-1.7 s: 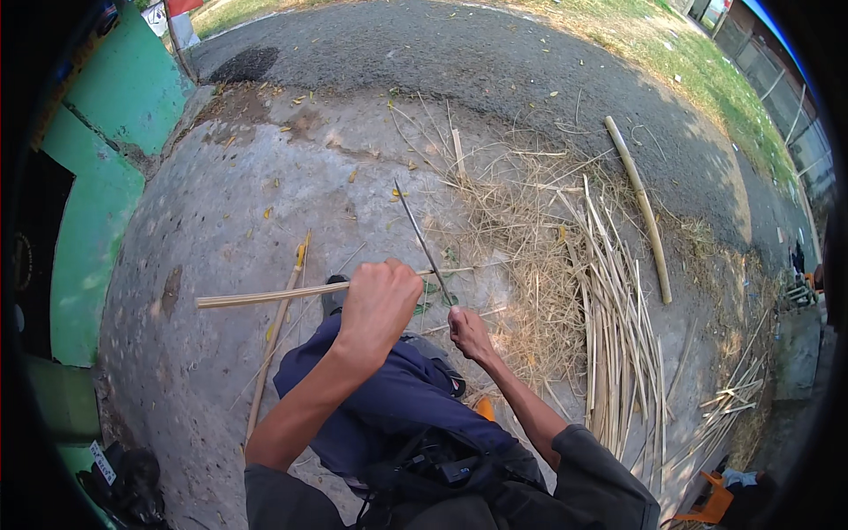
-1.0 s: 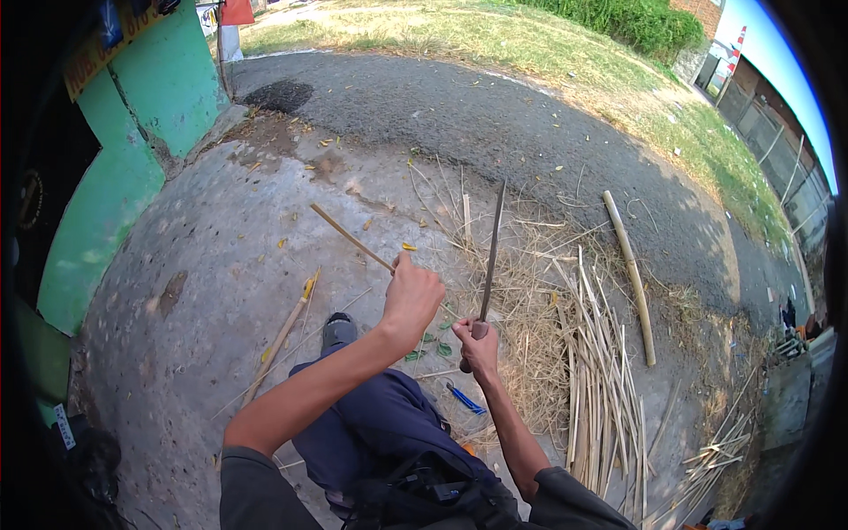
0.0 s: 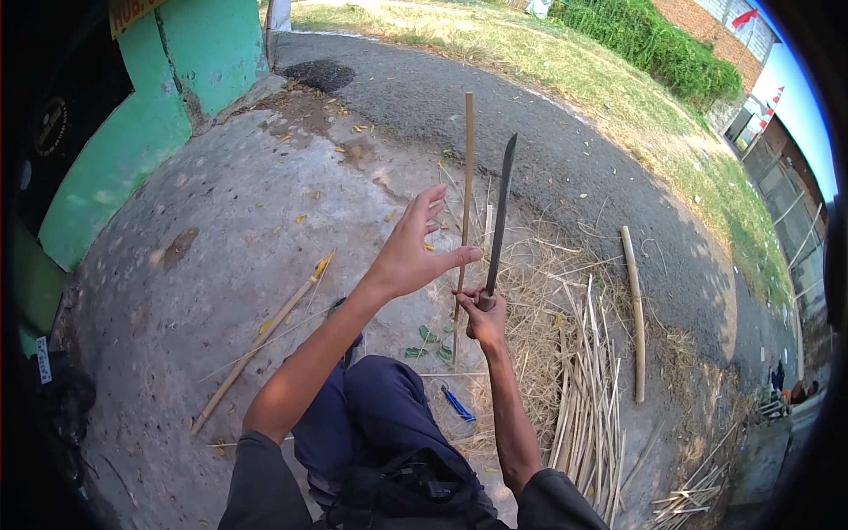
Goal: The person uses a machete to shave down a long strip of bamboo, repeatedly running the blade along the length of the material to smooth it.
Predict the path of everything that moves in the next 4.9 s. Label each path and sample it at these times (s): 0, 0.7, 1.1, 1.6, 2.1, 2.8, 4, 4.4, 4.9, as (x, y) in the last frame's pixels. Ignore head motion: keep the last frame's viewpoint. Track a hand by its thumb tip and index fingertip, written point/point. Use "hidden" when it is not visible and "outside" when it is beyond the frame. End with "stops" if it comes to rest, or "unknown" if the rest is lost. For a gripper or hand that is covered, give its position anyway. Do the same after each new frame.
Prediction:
long bamboo strip: (466, 225) (467, 235) (466, 237) (448, 240) (442, 255) (434, 275) (447, 263) (453, 255) (451, 265)
machete with dark blade: (498, 232) (488, 312) (458, 334) (447, 334) (444, 339) (452, 358) (493, 325) (473, 308) (458, 291)
left hand: (473, 245)/(440, 188) (478, 207)/(476, 242) (472, 208)/(469, 250) (451, 215)/(452, 256) unknown
right hand: (459, 295)/(473, 299) (488, 351)/(470, 368) (465, 351)/(450, 372) (451, 356)/(441, 376) (449, 367)/(444, 387) (465, 400)/(460, 420) (501, 368)/(481, 389) (485, 353)/(461, 378) (465, 343)/(446, 368)

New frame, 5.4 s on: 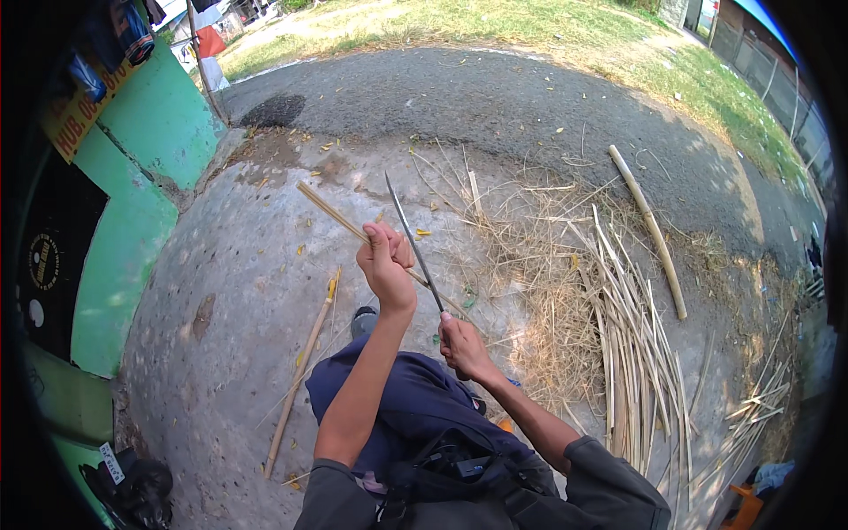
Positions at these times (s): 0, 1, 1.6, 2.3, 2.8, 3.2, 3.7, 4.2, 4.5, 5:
long bamboo strip: (386, 250) (415, 247) (412, 254) (421, 256) (419, 258) (429, 255) (457, 241) (433, 239) (437, 242) (419, 243)
machete with dark blade: (427, 272) (452, 267) (457, 286) (479, 318) (511, 264) (491, 247) (498, 239) (544, 240) (503, 297) (467, 316)
left hand: (363, 224)/(387, 255) (402, 223)/(421, 259) (398, 227)/(414, 262) (409, 228)/(426, 265) (406, 224)/(420, 263) (431, 236)/(444, 255) (464, 268)/(466, 262) (446, 264)/(448, 259) (449, 267)/(451, 264) (440, 270)/(435, 268)
right hand: (445, 314)/(446, 339) (476, 310)/(467, 341) (470, 309)/(470, 339) (485, 333)/(481, 355) (481, 309)/(494, 311) (467, 312)/(485, 308) (480, 301)/(495, 303) (526, 295)/(535, 296) (508, 327)/(506, 350) (478, 343)/(476, 364)

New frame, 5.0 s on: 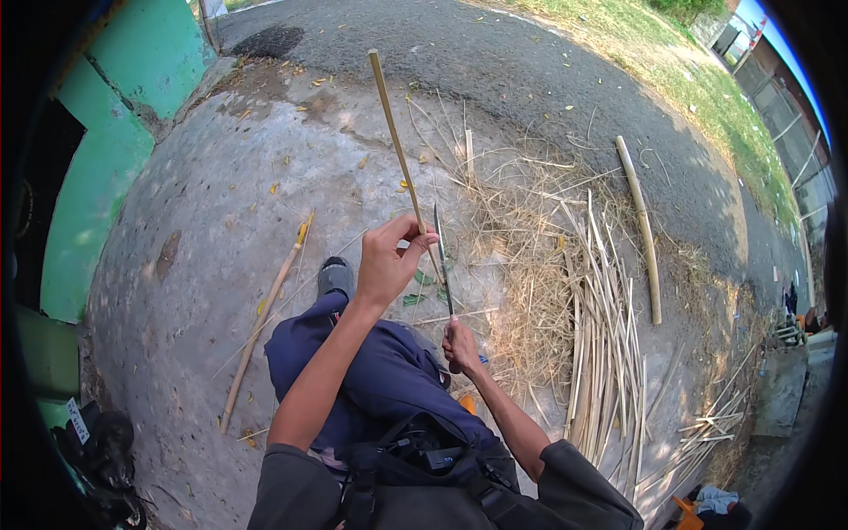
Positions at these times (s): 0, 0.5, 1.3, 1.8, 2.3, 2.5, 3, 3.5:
long bamboo strip: (413, 201) (415, 203) (408, 205) (392, 201) (390, 203) (395, 202) stops
machete with dark blade: (447, 285) (460, 313) (471, 336) stops
left hand: (433, 236)/(427, 233) (436, 227)/(427, 227) (427, 222)/(417, 225) (418, 220)/(403, 228) (417, 220)/(399, 227) (419, 221)/(401, 227) (426, 227)/(410, 230) (430, 228)/(407, 230)
right hand: (455, 315)/(450, 337) (466, 338)/(460, 358) (476, 352)/(471, 371) (485, 366)/(483, 385) (480, 351)/(478, 373) stops

